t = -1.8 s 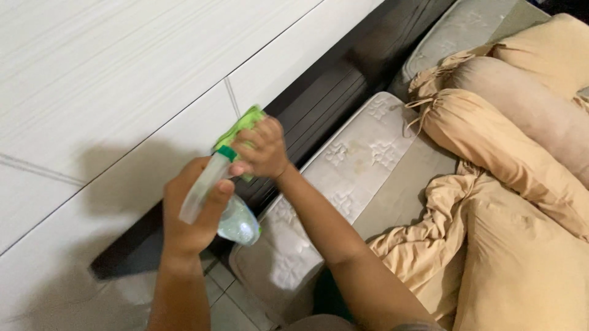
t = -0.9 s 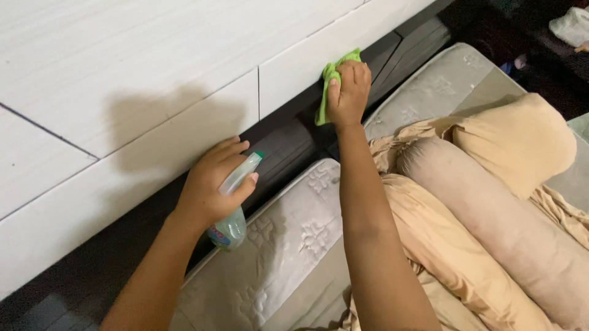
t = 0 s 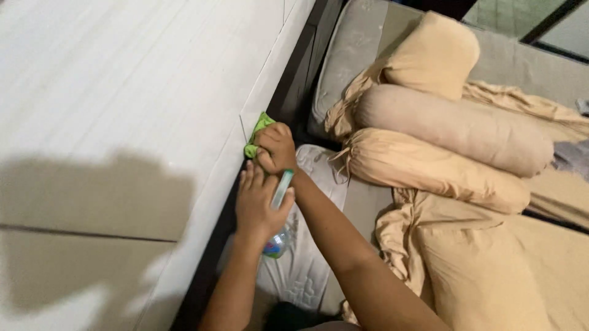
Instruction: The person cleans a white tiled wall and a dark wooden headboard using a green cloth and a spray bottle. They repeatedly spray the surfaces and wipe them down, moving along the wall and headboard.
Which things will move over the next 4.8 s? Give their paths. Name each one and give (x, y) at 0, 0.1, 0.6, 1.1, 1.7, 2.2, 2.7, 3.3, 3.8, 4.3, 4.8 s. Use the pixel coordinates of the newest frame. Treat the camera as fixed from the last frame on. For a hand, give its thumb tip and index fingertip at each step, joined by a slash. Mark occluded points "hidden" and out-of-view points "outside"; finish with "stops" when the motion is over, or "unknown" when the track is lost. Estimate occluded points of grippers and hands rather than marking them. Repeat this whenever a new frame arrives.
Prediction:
clear spray bottle with green nozzle: (279, 225) (279, 217) (287, 209) (311, 209) (302, 230) (288, 232) (290, 228) (286, 224) (287, 218) (307, 159) (312, 145)
green cloth: (260, 131) (256, 128) (275, 127) (320, 61) (276, 167) (303, 122) (312, 108) (308, 78) (297, 142) (313, 97) (291, 119)
left hand: (293, 190)/(276, 184) (289, 181)/(275, 176) (294, 191)/(276, 186) (313, 199)/(298, 175) (303, 214)/(294, 199) (287, 214)/(289, 198) (289, 212)/(288, 197) (285, 208)/(280, 192) (286, 195)/(283, 195) (302, 152)/(299, 140) (312, 134)/(303, 123)
right hand: (254, 147)/(254, 147) (254, 143)/(251, 145) (275, 132)/(271, 134) (320, 60)/(316, 54) (283, 190)/(280, 181) (303, 127)/(309, 113) (319, 99)/(326, 83) (315, 77)/(314, 60) (290, 151)/(301, 130) (312, 104)/(318, 89) (304, 146)/(308, 139)

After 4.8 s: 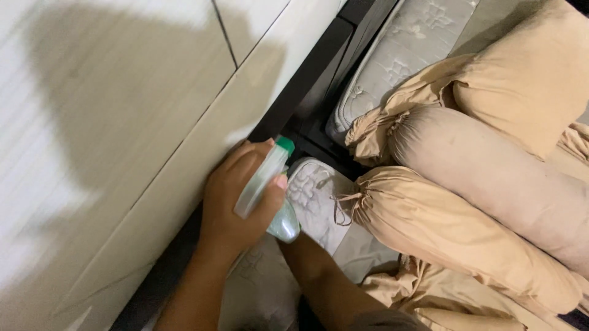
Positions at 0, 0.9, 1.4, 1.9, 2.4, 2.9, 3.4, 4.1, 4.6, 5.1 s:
clear spray bottle with green nozzle: (274, 200) outside outside outside outside outside outside outside outside outside
green cloth: (274, 123) (63, 247) outside outside (100, 245) (234, 75) (119, 262) outside outside (191, 100)
left hand: (280, 183)/(276, 152) outside outside outside outside outside outside outside outside outside
right hand: (305, 141)/(314, 132) (73, 289)/(23, 275) outside outside (102, 283)/(82, 263) (232, 83)/(267, 41) (99, 298)/(95, 270) outside outside (189, 154)/(165, 111)

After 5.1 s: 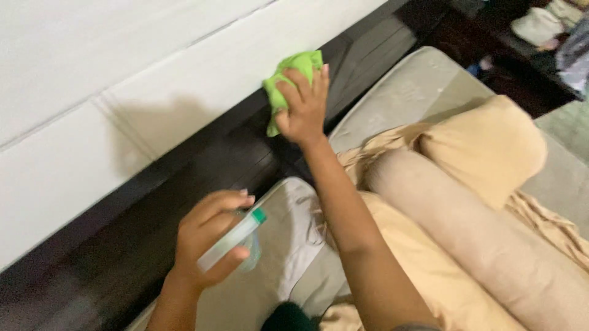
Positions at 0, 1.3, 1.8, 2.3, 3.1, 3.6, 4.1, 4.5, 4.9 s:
clear spray bottle with green nozzle: (242, 241) (353, 104) (349, 112) (349, 116) (373, 125) (368, 156) (356, 166) (356, 167) (351, 164)
green cloth: (290, 81) (363, 50) (360, 72) (373, 66) (373, 94) (359, 119) (367, 129) (354, 131) (346, 141)
left hand: (251, 251)/(247, 231) (373, 78)/(355, 82) (374, 78)/(367, 80) (355, 108)/(347, 117) (375, 109)/(368, 114) (373, 135)/(359, 133) (362, 139)/(352, 137) (360, 137)/(350, 136) (353, 134)/(347, 142)
right hand: (279, 107)/(278, 84) (361, 54)/(348, 60) (357, 101)/(356, 89) (377, 83)/(367, 75) (375, 108)/(369, 99) (359, 137)/(356, 128) (369, 140)/(364, 132) (345, 149)/(351, 136) (343, 154)/(342, 139)

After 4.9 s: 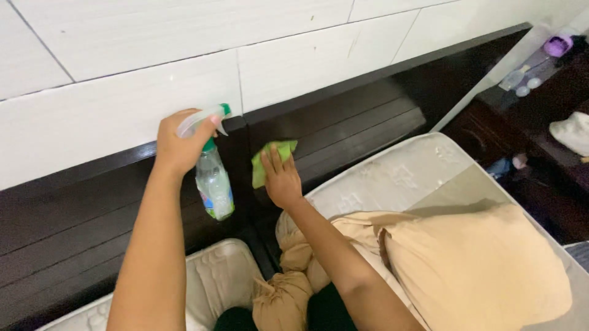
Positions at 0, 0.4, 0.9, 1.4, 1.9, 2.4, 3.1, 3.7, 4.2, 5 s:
clear spray bottle with green nozzle: (212, 165) (207, 172) (210, 166) (215, 170) (213, 169) (210, 169) (208, 166) (204, 173) (204, 171) (199, 172)
green cloth: (271, 158) (254, 130) (255, 124) (258, 127) (257, 127) (255, 127) (254, 123) (252, 127) stops
left hand: (216, 121)/(212, 133) (211, 123)/(201, 145) (215, 119)/(202, 145) (216, 120)/(209, 144) (215, 120)/(208, 144) (213, 121)/(206, 145) (209, 117)/(201, 143) (206, 126)/(201, 145) (205, 124)/(202, 141) (205, 122)/(200, 140)
right hand: (268, 175)/(263, 152) (235, 147)/(238, 118) (235, 143)/(242, 118) (239, 143)/(245, 119) (237, 144)/(243, 119) (237, 144)/(243, 120) (234, 143)/(243, 119) (233, 149)/(242, 123) (232, 144)/(241, 120) (231, 143)/(240, 120)

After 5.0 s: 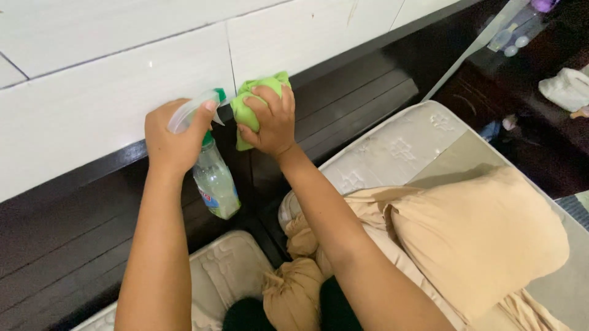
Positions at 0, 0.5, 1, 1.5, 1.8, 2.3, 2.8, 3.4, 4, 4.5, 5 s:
clear spray bottle with green nozzle: (210, 159) (209, 152) (210, 153) (213, 151) (228, 143) (345, 62) (436, 4) (429, 18) outside outside outside
green cloth: (256, 104) (257, 95) (262, 95) (268, 95) (268, 82) (385, 23) (430, 1) (423, 12) outside outside outside
left hand: (210, 101)/(206, 123) (211, 96)/(204, 116) (208, 98)/(206, 114) (210, 99)/(206, 114) (232, 96)/(219, 98) (365, 43)/(346, 41) outside/(417, 3) outside/(424, 5) outside outside outside
right hand: (238, 124)/(245, 96) (253, 104)/(253, 89) (255, 106)/(258, 91) (259, 106)/(264, 92) (258, 100)/(263, 82) (376, 35)/(381, 19) (431, 6)/(429, 10) (418, 13)/(410, 17) outside outside outside

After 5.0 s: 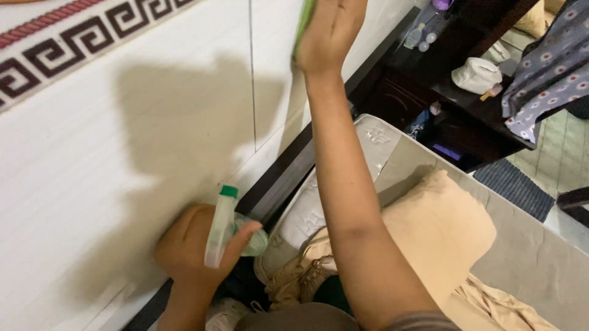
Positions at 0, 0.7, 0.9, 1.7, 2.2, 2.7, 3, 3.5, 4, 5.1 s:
clear spray bottle with green nozzle: (235, 232) (259, 207) (261, 207) (280, 204) (343, 108) (365, 96) (366, 90) (397, 74) (365, 105) (375, 112)
green cloth: (303, 23) (288, 45) (290, 46) (299, 143) (353, 91) (356, 85) (353, 83) (358, 80) (364, 77) (407, 38)
left hand: (258, 219)/(224, 219) (277, 198)/(254, 186) (276, 195)/(254, 188) (303, 190)/(275, 191) (356, 93)/(336, 98) (374, 81)/(359, 85) (379, 74)/(362, 73) (410, 74)/(398, 70) (375, 77)/(365, 84) (370, 98)/(367, 106)
right hand: outside outside outside (279, 156)/(288, 157) (353, 80)/(356, 74) (336, 103)/(333, 98) (336, 98)/(334, 88) (336, 94)/(344, 83) (344, 89)/(344, 90) (402, 34)/(404, 38)

